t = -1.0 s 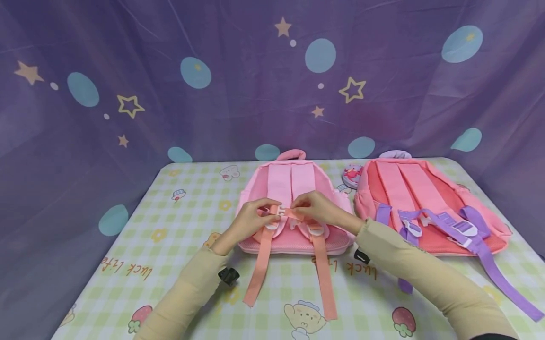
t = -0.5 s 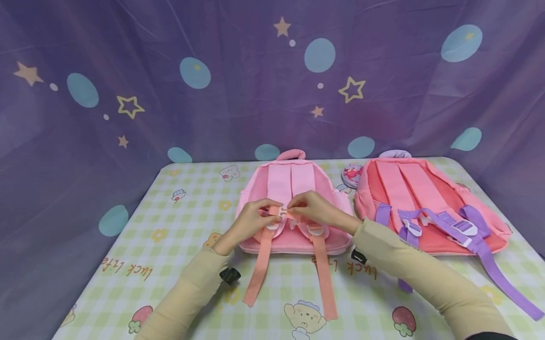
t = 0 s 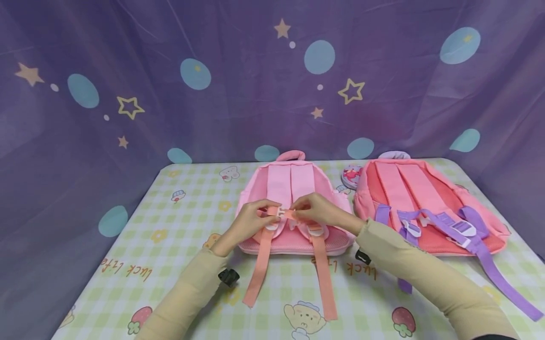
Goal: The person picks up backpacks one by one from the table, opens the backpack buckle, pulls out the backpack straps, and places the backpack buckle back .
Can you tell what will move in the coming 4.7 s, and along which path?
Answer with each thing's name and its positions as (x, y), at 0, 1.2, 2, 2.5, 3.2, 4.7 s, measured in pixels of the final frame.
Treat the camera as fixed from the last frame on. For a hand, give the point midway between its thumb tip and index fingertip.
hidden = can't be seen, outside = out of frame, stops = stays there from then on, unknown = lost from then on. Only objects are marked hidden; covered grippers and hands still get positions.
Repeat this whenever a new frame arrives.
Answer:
thin peach chest strap: (289, 215) (276, 211) (275, 212) (274, 211) (274, 216) (278, 216)

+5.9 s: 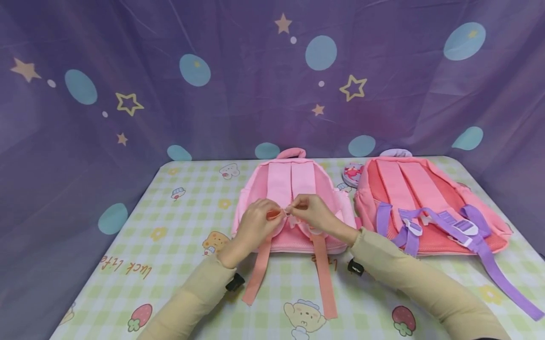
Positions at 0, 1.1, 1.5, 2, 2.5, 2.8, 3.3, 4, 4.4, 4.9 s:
pale pink plastic buckle: (289, 211) (293, 211) (293, 213) (295, 215) (295, 217) (295, 217) (296, 218) (298, 221) stops
thin peach chest strap: (276, 214) (285, 218) (289, 223) (290, 225) (295, 234) (295, 236) (294, 235) (294, 230) stops
left hand: (277, 213) (279, 224) (279, 231) (279, 231) (279, 218) (279, 213) (281, 214) (282, 211) (281, 209) (288, 218)
right hand: (282, 211) (288, 208) (289, 211) (291, 214) (293, 216) (293, 217) (294, 217) (295, 219) stops

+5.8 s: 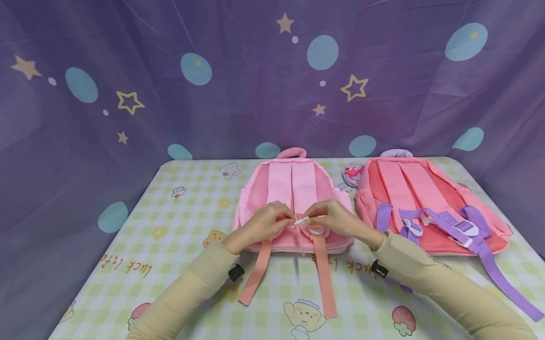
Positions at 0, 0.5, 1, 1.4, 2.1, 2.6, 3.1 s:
left hand: (288, 221) (288, 218) (285, 213) (279, 210) stops
right hand: (300, 220) (299, 220) (299, 222) (300, 224) (297, 229) (297, 233) unknown

